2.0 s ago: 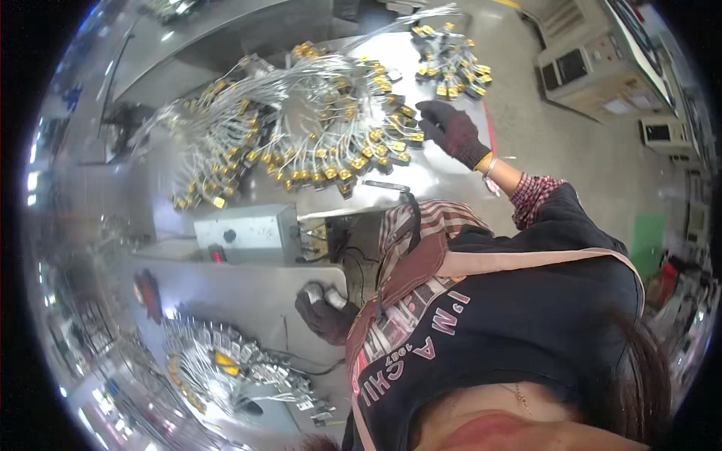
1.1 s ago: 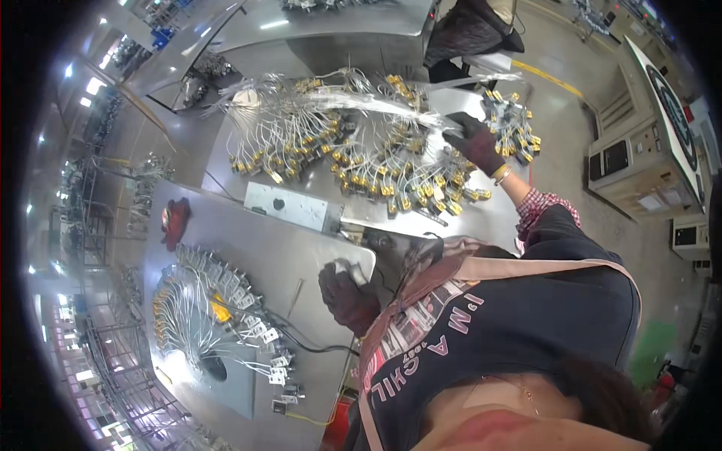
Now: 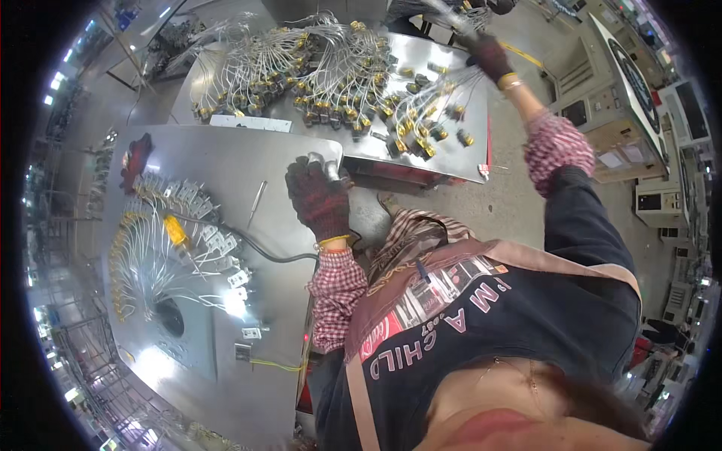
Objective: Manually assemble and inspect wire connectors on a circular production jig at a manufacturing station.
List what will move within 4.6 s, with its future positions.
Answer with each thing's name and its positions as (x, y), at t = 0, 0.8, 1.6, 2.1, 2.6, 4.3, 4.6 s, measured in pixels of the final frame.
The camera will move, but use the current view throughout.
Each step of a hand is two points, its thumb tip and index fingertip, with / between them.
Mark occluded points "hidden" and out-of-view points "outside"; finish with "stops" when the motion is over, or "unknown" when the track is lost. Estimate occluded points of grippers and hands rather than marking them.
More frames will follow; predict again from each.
bundle of wired metal connectors: (434, 101) (439, 98) (257, 367) (280, 375) (257, 294) (248, 321) (248, 321)
yellow electric screwdriver: (175, 231) (175, 231) (248, 155) (261, 144) (276, 152) (289, 226) (286, 234)
metal connector with white wire: hidden hidden hidden hidden hidden (279, 306) (296, 291)
left hand: (331, 165)/(318, 157) (425, 102)/(369, 69) (190, 348)/(185, 345) (219, 344)/(218, 342) (212, 243)/(206, 249) (289, 321)/(254, 313) (313, 289)/(283, 283)
right hand: (464, 59)/(455, 37) outside (264, 169)/(257, 164) (271, 157)/(263, 155) (286, 179)/(278, 176) (262, 238)/(255, 236) (260, 248)/(257, 243)

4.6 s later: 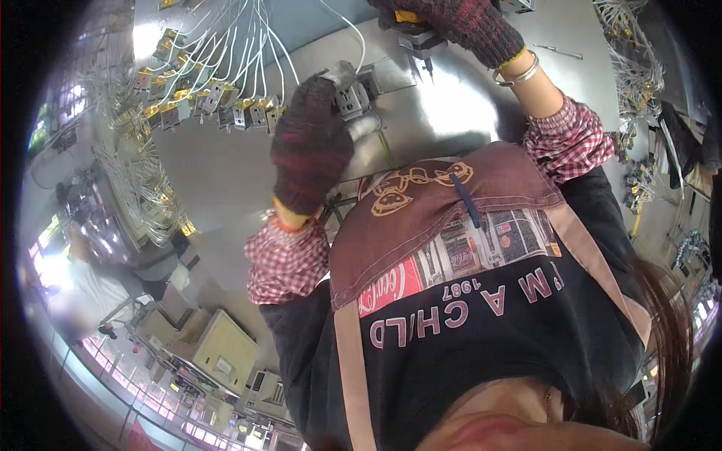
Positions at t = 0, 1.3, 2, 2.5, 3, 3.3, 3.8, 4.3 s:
yellow electric screwdriver: (413, 25) (317, 19) (379, 15) (326, 25) (307, 24) (322, 21) (367, 8) (333, 14)
metal connector with white wire: (352, 101) (374, 101) (406, 111) stops
metal connector with white wire: hidden (309, 105) (354, 94) (387, 104) (366, 101) (400, 65) stops
metal connector with white wire: hidden hidden hidden (296, 131) (296, 131) (295, 127) (362, 98) (378, 92)
left hand: (370, 119)/(343, 70) (398, 123)/(357, 80) (372, 118)/(341, 67) (412, 115)/(370, 82) (395, 115)/(353, 84) (281, 141)/(284, 106) (400, 120)/(356, 72) (408, 112)/(363, 76)
right hand: outside (272, 17)/(283, 5) outside outside outside/(273, 12) outside unknown

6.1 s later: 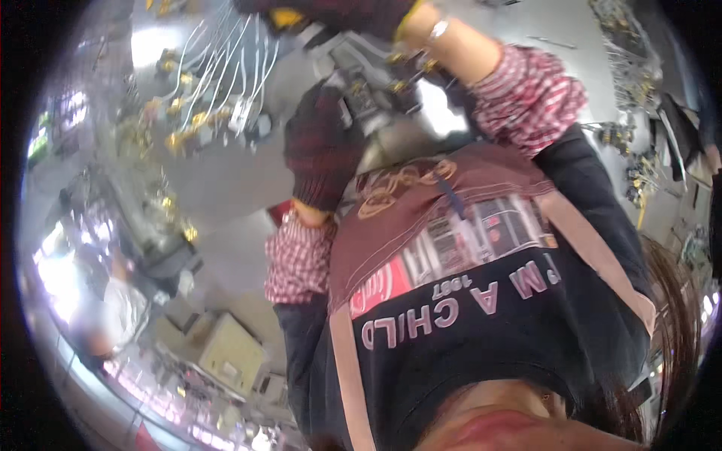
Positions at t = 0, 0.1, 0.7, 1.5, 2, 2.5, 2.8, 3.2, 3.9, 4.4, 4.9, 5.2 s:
yellow electric screwdriver: (293, 20) (250, 13) (267, 17) (258, 24) (267, 7) (297, 39) (346, 17) (327, 21) (286, 46) (302, 38) (293, 48) (366, 20)
metal connector with white wire: (361, 101) (341, 106) (335, 126) (349, 120) (355, 114) (374, 107) (374, 107) (374, 107) (374, 107) (374, 107) (374, 107) hidden
metal connector with white wire: hidden hidden (253, 145) (253, 145) (258, 140) (263, 136) (309, 115) (334, 114) (349, 115) (360, 113) (375, 89) (375, 89)
metal connector with white wire: hidden hidden hidden hidden hidden hidden hidden hidden (275, 151) (275, 151) (299, 145) (344, 112)
left hand: (369, 125)/(331, 92) (336, 135)/(316, 111) (349, 144)/(312, 112) (354, 139)/(328, 129) (355, 142)/(337, 128) (275, 156)/(256, 112) (325, 139)/(304, 93) (350, 127)/(319, 91) (375, 133)/(334, 99) (384, 133)/(344, 96) (312, 155)/(279, 137) (362, 133)/(327, 90)
right hand: (241, 33)/(242, 23) (223, 52)/(229, 42) (241, 46)/(239, 2) (235, 56)/(230, 18) (242, 44)/(262, 39) (250, 19)/(240, 10) (301, 16)/(269, 6) (267, 0)/outside (248, 46)/(246, 32) (255, 26)/(252, 20) (267, 14)/(262, 21) outside

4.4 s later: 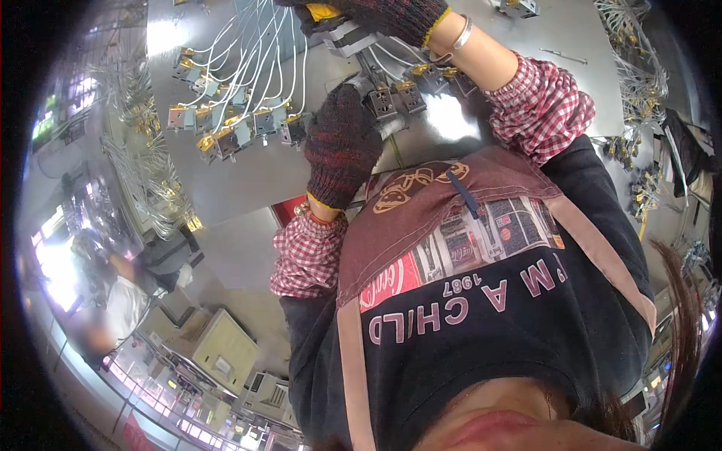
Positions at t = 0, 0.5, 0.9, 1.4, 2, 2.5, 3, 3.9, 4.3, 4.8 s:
yellow electric screwdriver: (331, 19) (321, 28) (402, 8) (353, 18) (325, 25) (321, 20) (316, 27) (385, 17) (359, 18) (326, 29)
metal connector with white wire: (382, 103) (400, 80) (400, 80) (400, 80) (400, 80) (400, 80) (400, 80) hidden hidden hidden
metal connector with white wire: (296, 131) (316, 130) (370, 99) (384, 105) (381, 105) (377, 102) (355, 106) (401, 85) stops
metal connector with white wire: hidden hidden hidden hidden hidden hidden hidden (347, 102) (365, 106) (374, 102)
left hand: (404, 125)/(366, 84) (327, 142)/(295, 121) (383, 123)/(351, 75) (406, 122)/(369, 76) (402, 127)/(359, 85) (404, 122)/(367, 85) (372, 134)/(324, 101) (372, 122)/(338, 73) (392, 125)/(356, 75) (397, 124)/(355, 90)
right hand: (284, 1)/outside outside outside outside (262, 12)/(285, 14) (271, 14)/outside (271, 0)/(288, 1) outside outside outside/(292, 10)

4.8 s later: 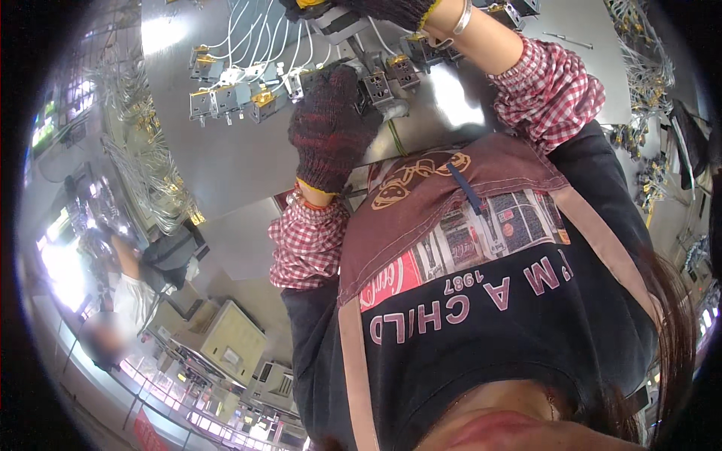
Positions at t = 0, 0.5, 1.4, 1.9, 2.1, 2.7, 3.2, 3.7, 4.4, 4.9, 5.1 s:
yellow electric screwdriver: (325, 14) (322, 15) (324, 8) (320, 11) (320, 11) (329, 3) (309, 1) (336, 14) (337, 9) (480, 77) (525, 21)
metal connector with white wire: (378, 88) (374, 90) (398, 84) (398, 84) (398, 84) hidden hidden hidden hidden hidden hidden
metal connector with white wire: hidden hidden (378, 84) (380, 91) (379, 89) (430, 87) (430, 87) (430, 87) (430, 87) hidden hidden
metal connector with white wire: hidden hidden hidden hidden hidden (358, 86) (384, 86) (382, 87) (379, 90) (391, 80) (430, 63)
left hand: (402, 110)/(358, 76) (402, 112)/(356, 73) (403, 110)/(358, 70) (407, 113)/(364, 80) (404, 113)/(362, 81) (384, 109)/(347, 59) (400, 107)/(361, 75) (406, 109)/(363, 68) (404, 111)/(362, 70) (422, 115)/(394, 79) (441, 112)/(416, 74)
right hand: outside outside outside outside outside (308, 15)/outside (271, 6)/outside outside outside (475, 97)/(455, 67) (509, 39)/(488, 12)

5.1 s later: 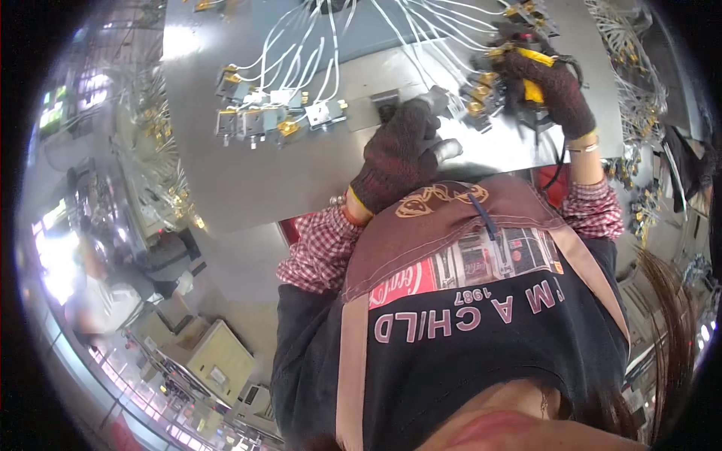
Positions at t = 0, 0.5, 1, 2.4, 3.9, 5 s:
yellow electric screwdriver: (534, 68) (536, 45) (533, 60) (444, 49) (377, 53) (437, 73)
metal connector with white wire: (324, 114) (324, 114) (324, 114) (388, 121) (404, 125) (452, 115)
metal connector with white wire: hidden hidden hidden (330, 116) (330, 116) (379, 106)
left hand: (454, 151)/(435, 113) (289, 140)/(288, 110) (293, 133)/(275, 109) (410, 142)/(382, 92) (422, 143)/(388, 105) (386, 131)/(355, 86)
right hand: (518, 84)/(502, 58) (527, 49)/(511, 33) (527, 69)/(510, 44) (425, 11)/outside (340, 11)/outside (367, 25)/outside

